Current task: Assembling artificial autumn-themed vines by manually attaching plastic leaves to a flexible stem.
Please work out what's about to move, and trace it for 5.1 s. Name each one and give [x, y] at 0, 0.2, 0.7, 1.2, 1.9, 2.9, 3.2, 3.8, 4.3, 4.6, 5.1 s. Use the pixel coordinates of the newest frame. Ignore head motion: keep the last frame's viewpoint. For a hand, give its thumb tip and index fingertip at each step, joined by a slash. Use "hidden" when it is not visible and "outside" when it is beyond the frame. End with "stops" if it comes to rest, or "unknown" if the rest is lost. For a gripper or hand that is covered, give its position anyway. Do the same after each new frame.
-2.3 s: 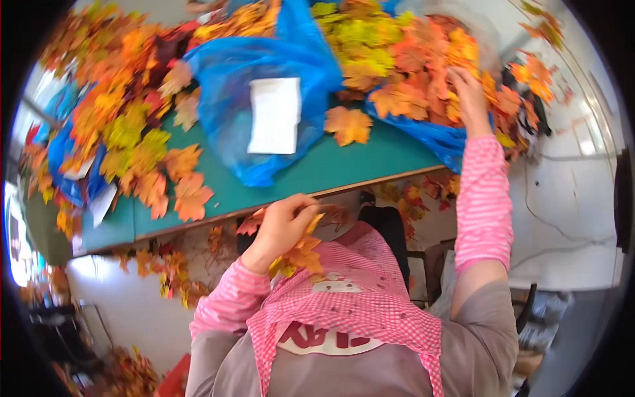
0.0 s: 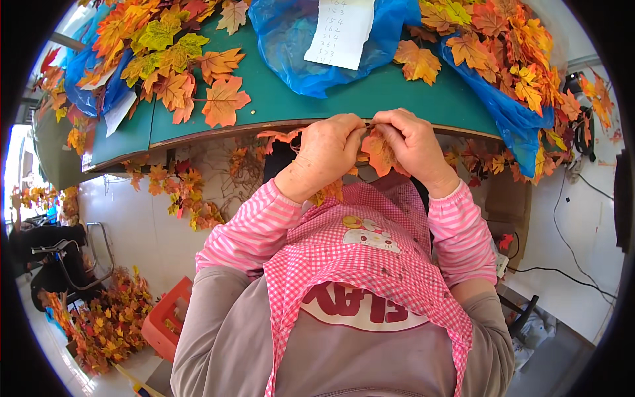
autumn leaf vine garland: [332, 164] [334, 164] [319, 188] [316, 185] [337, 163] [350, 142] [352, 137] [347, 141] [345, 136] [349, 140] [347, 150]
red-orange maple leaf sprig: [378, 151] [370, 151] [346, 190] [330, 191] [338, 178] [342, 156] [342, 153] [339, 157] [340, 154] [349, 154] [348, 160]
yellow maple leaf sprig: hidden hidden hidden hidden hidden [551, 40] [550, 39] hidden [481, 55] [480, 53] [423, 96]
brownish-orange maple leaf sprig: [469, 51] [469, 51] [469, 51] [469, 51] [469, 51] [457, 56] [458, 62] stops
left hand: [359, 133]/[360, 129] [356, 130]/[357, 125] [351, 155]/[351, 166] [335, 153]/[335, 151] [351, 137]/[351, 133] [358, 115]/[357, 112] [356, 113]/[355, 112] [348, 116]/[350, 113] [354, 111]/[356, 108] [365, 111]/[364, 106] [366, 117]/[365, 111]
right hand: [379, 130]/[376, 124] [372, 129]/[370, 122] [360, 166]/[360, 154] [374, 141]/[365, 139] [386, 127]/[383, 126] [464, 63]/[463, 59] [541, 55]/[541, 55] unknown

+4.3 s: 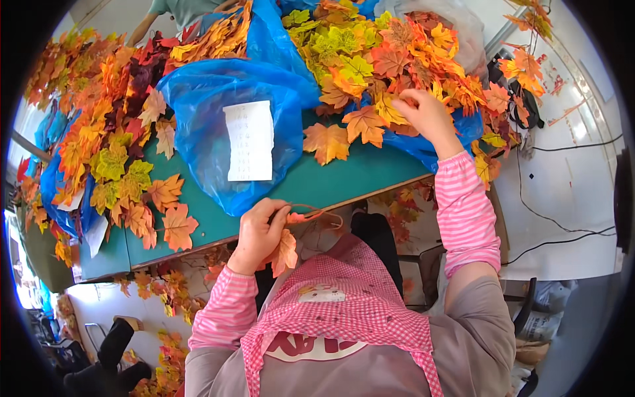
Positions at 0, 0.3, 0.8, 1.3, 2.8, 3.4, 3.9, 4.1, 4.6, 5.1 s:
autumn leaf vine garland: [284, 233] [288, 236] [290, 245] [291, 242] [289, 243] [281, 267] [279, 245] [279, 238] [299, 250] [298, 258]
yellow maple leaf sprig: [389, 107] [388, 106] [319, 204] [319, 224] [293, 228] [290, 284] [287, 265] [290, 268] [295, 275] [303, 274]
left hand: [286, 209]/[286, 206] [294, 208]/[293, 203] [297, 211]/[296, 206] [296, 209]/[295, 202] [291, 206]/[293, 203] [293, 224]/[299, 227] [282, 238]/[284, 233] [283, 240]/[283, 232] [302, 231]/[306, 234] [307, 242]/[310, 244]
right hand: [393, 102]/[401, 94] [397, 85]/[399, 83] [342, 170]/[344, 169] [321, 193]/[318, 189] [306, 200]/[301, 197] [308, 246]/[304, 234] [316, 229]/[312, 222] [316, 227]/[312, 221] [321, 226]/[317, 221] [330, 131]/[339, 126]

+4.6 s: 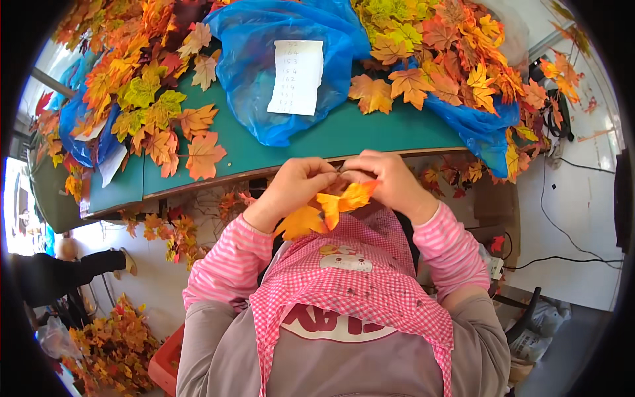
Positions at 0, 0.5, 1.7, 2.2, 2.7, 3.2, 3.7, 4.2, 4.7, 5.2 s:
autumn leaf vine garland: [327, 194] [323, 204] [325, 197] [313, 180] [314, 183] [313, 177] [313, 176] [315, 175] [314, 176] [315, 183]
yellow maple leaf sprig: [325, 210] [333, 216] [342, 203] [356, 200] [350, 200] [346, 182] [346, 182] [346, 184] [345, 186] [338, 197]
orange-tan maple leaf sprig: [371, 93] [367, 97] [370, 135] [366, 163] [360, 173] [375, 136] [375, 146] [359, 153] [357, 155] [343, 163]
brownish-orange maple leaf sprig: [411, 85] [414, 86] [368, 82] [379, 99] stops
left hand: [334, 174]/[337, 179] [335, 188]/[338, 192] [336, 180]/[338, 176] [339, 189]/[345, 180] [332, 189]/[340, 179] [330, 175]/[332, 167] [333, 171]/[335, 163] [334, 163]/[334, 161] [334, 163]/[334, 162] [332, 165]/[331, 165]
right hand: [354, 170]/[351, 164] [371, 88]/[380, 85] [372, 115]/[368, 107] [355, 148]/[356, 142] [369, 146]/[363, 146] [365, 143]/[363, 135] [368, 140]/[362, 135] [349, 147]/[347, 145] [348, 148]/[345, 147] [341, 154]/[337, 153]

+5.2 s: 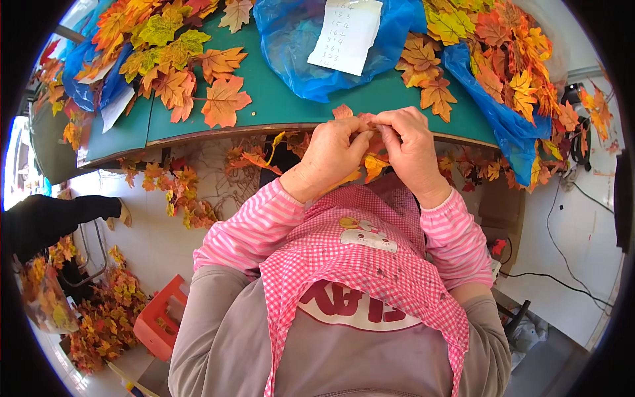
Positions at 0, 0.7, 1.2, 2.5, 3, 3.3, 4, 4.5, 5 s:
autumn leaf vine garland: [347, 149] [343, 153] [342, 152] [344, 160] [327, 153] [319, 163] [301, 170] [279, 172] [292, 193]
yellow maple leaf sprig: [369, 169] [371, 170] [349, 170] [384, 173] [379, 169] [377, 174] [364, 186] [342, 181] [328, 201]
orange-tan maple leaf sprig: [382, 134] [380, 142] [364, 94] [399, 105] [411, 114] [401, 113] [396, 135] [366, 115] [332, 139]
left hand: [369, 133]/[367, 133] [364, 147]/[364, 143] [349, 137]/[355, 133] [291, 161]/[290, 142] [261, 162]/[261, 154] [254, 173]/[256, 167] [229, 176]/[226, 177] [198, 188]/[196, 187] [265, 175]/[268, 164]
right hand: [381, 124]/[378, 121] [374, 136]/[372, 135] [380, 132]/[382, 117] [419, 138]/[414, 134] [422, 144]/[418, 138] [423, 145]/[414, 136] [410, 157]/[405, 157] [389, 141]/[382, 139] [369, 155]/[362, 151]

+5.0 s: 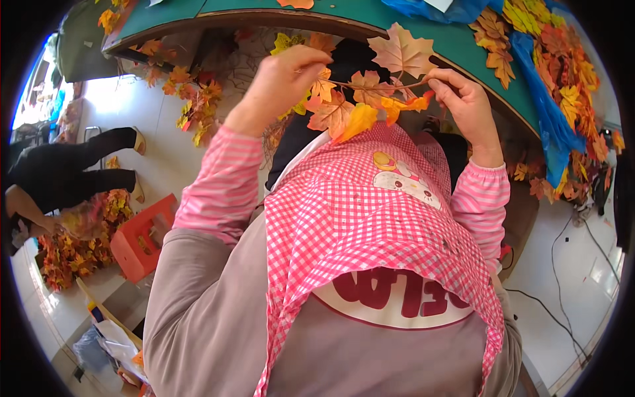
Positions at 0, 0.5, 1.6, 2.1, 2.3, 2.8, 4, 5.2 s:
autumn leaf vine garland: [342, 94] [347, 89] [310, 81] [364, 82] [356, 84] [359, 85] [366, 87] [354, 81]
yellow maple leaf sprig: [379, 114] [378, 118] [359, 90] [380, 107] [374, 108] [370, 107] [387, 107] [382, 107]
orange-tan maple leaf sprig: [402, 53] [402, 63] [384, 18] [412, 45] [396, 43] [383, 44] [383, 43] [398, 48]
left hand: [320, 67]/[326, 58] [336, 107]/[332, 98] [312, 78]/[313, 70] [357, 76]/[361, 70] [366, 78]/[364, 75] [363, 83]/[365, 82] [371, 87]/[373, 86] [344, 79]/[345, 75]
right hand: [432, 83]/[425, 78] [427, 91]/[421, 92] [407, 56]/[399, 58] [429, 74]/[420, 75] [419, 72]/[412, 73] [415, 76]/[412, 74] [425, 66]/[423, 65] [423, 73]/[421, 75]

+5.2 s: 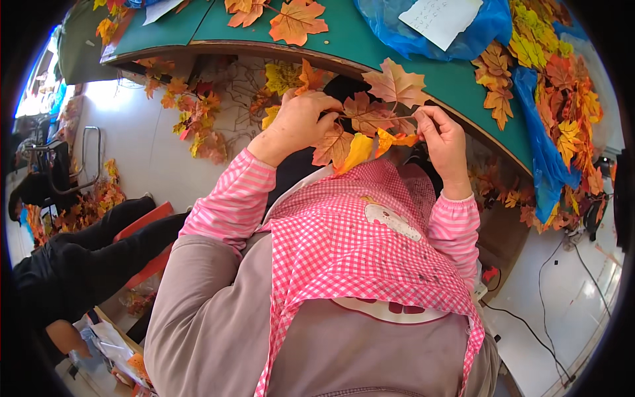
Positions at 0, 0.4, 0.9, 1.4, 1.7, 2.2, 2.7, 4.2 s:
autumn leaf vine garland: [347, 119] [346, 122] [345, 122] [348, 122] [340, 123] [340, 118] [321, 122] [316, 116]
yellow maple leaf sprig: [373, 147] [372, 152] [368, 153] [360, 155] [354, 153] [354, 141] [348, 151] [306, 164]
orange-tan maple leaf sprig: [395, 85] [388, 87] [367, 86] [356, 85] [345, 84] [369, 77] [346, 89] [320, 84]
left hand: [337, 115]/[339, 110] [357, 129]/[358, 119] [377, 118]/[378, 123] [365, 114]/[367, 118] [357, 111]/[359, 115] [337, 110]/[343, 104] [355, 124]/[365, 116] [360, 123]/[365, 117]
right hand: [417, 114]/[415, 114] [415, 116]/[413, 117] [408, 116]/[403, 116] [397, 125]/[393, 126] [388, 131]/[385, 128] [399, 114]/[393, 118] [396, 119]/[385, 123] [400, 146]/[404, 146]

